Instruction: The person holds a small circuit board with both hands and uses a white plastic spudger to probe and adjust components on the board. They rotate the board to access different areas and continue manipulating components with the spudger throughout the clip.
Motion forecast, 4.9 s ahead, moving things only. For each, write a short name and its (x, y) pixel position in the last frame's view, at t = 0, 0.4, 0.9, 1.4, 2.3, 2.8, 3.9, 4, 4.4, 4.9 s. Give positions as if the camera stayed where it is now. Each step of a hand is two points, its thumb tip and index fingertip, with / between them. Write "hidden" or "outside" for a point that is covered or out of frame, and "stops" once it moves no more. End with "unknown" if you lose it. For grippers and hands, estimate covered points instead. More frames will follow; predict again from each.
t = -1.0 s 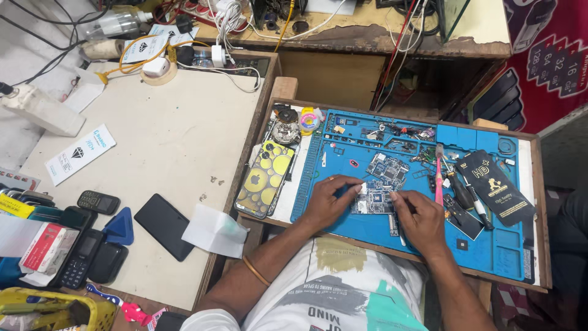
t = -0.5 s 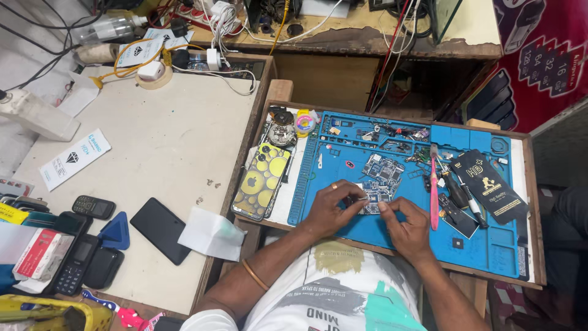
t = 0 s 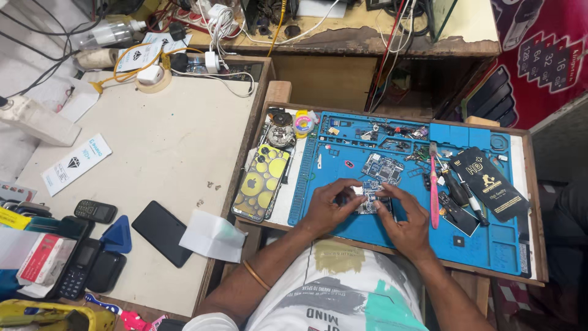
stainless steel tumbler: hidden hidden hidden hidden (529, 47) (321, 149) (154, 180) (157, 179) stops
left hand: (364, 201)/(360, 187) (365, 198)/(360, 183) (363, 201)/(358, 185) (359, 192)/(354, 178) (368, 160)/(363, 132) (337, 178)/(314, 101) (171, 186)/(127, 145) (175, 187)/(131, 146) (177, 183)/(129, 138) (255, 220)/(257, 183)
right hand: (377, 205)/(385, 184) (394, 192)/(409, 164) (483, 94)/(514, 68) (517, 24)/(552, 7) (480, 74)/(516, 52) (312, 184)/(316, 155) (383, 273)/(363, 251) (392, 269)/(365, 254) (414, 280)/(379, 263) (413, 310)/(393, 274)

